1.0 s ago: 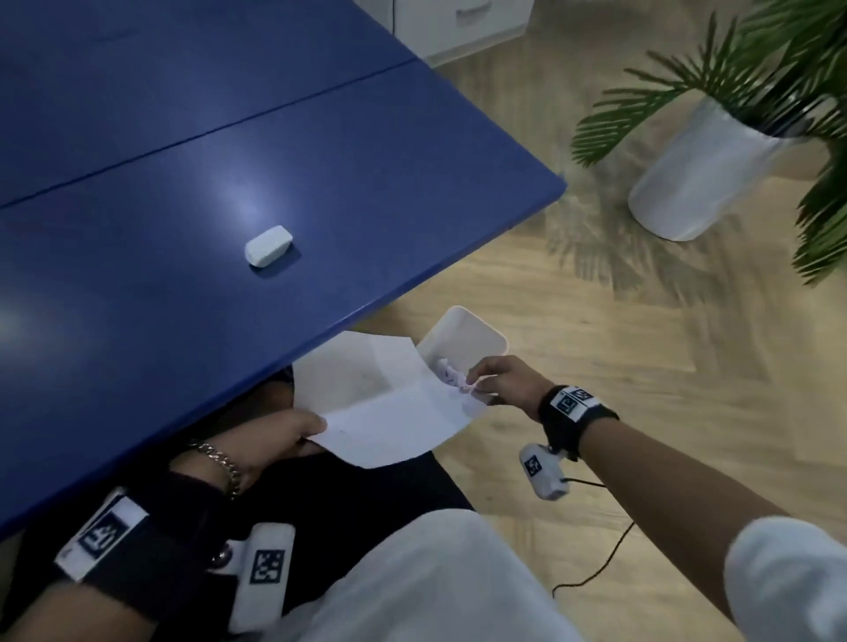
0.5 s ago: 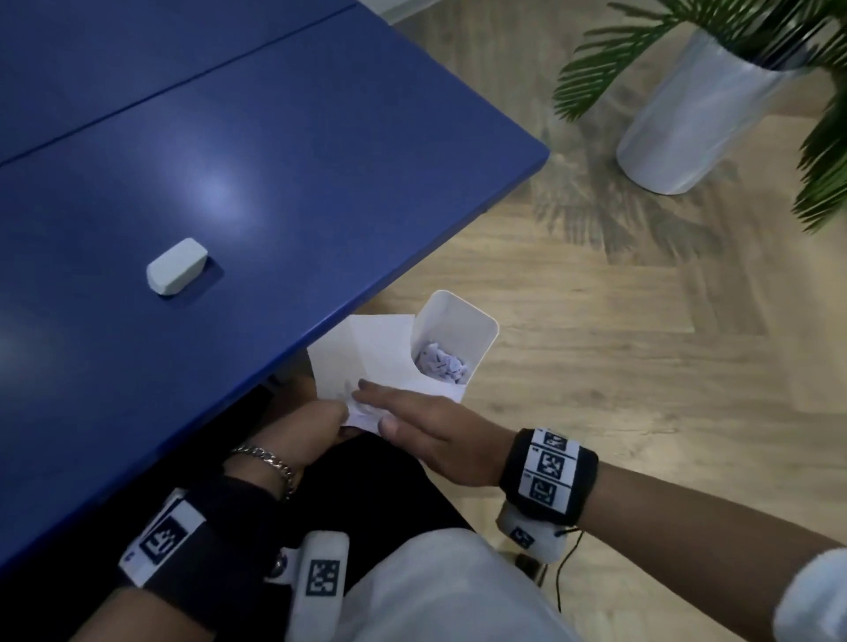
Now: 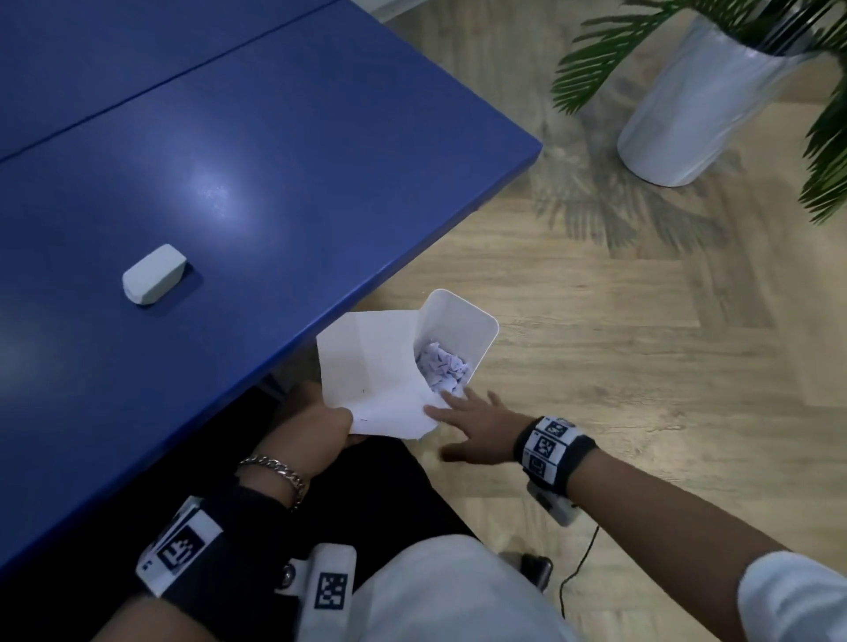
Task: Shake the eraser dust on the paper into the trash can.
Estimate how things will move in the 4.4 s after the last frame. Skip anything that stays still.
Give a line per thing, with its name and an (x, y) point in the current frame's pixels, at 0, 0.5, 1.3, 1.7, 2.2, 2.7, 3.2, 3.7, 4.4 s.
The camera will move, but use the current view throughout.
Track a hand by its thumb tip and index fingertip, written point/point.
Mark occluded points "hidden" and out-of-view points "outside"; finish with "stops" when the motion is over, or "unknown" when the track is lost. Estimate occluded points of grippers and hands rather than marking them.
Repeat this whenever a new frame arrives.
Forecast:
white sheet of paper: (376, 373) (377, 376) (360, 398) (344, 433) (347, 394) (356, 413) (370, 393) (354, 385) (359, 392)
left hand: (360, 419)/(348, 406) (346, 413)/(368, 406) (348, 401)/(365, 407) (287, 400)/(308, 390) (280, 402)/(294, 394) (279, 421)/(289, 403) (303, 404)/(317, 393) (274, 392)/(294, 388) (298, 415)/(320, 408)
right hand: (445, 445)/(428, 407) (405, 417)/(388, 395) (348, 369)/(334, 335) (419, 351)/(417, 377) (436, 368)/(423, 370) (444, 362)/(423, 364) (396, 342)/(399, 316) (431, 341)/(444, 331) (400, 351)/(404, 312)

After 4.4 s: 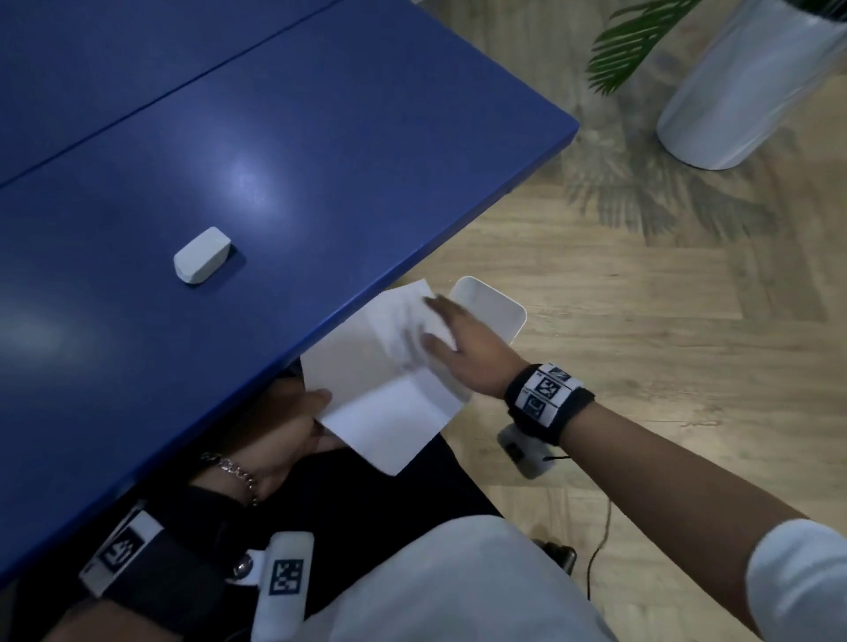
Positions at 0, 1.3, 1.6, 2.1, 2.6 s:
white sheet of paper: (386, 376) (476, 389) (611, 425) outside outside
left hand: (328, 396)/(349, 390) (334, 467)/(346, 423) (282, 561)/(299, 531) outside outside
right hand: (426, 337)/(430, 298) (632, 375)/(596, 359) outside unknown

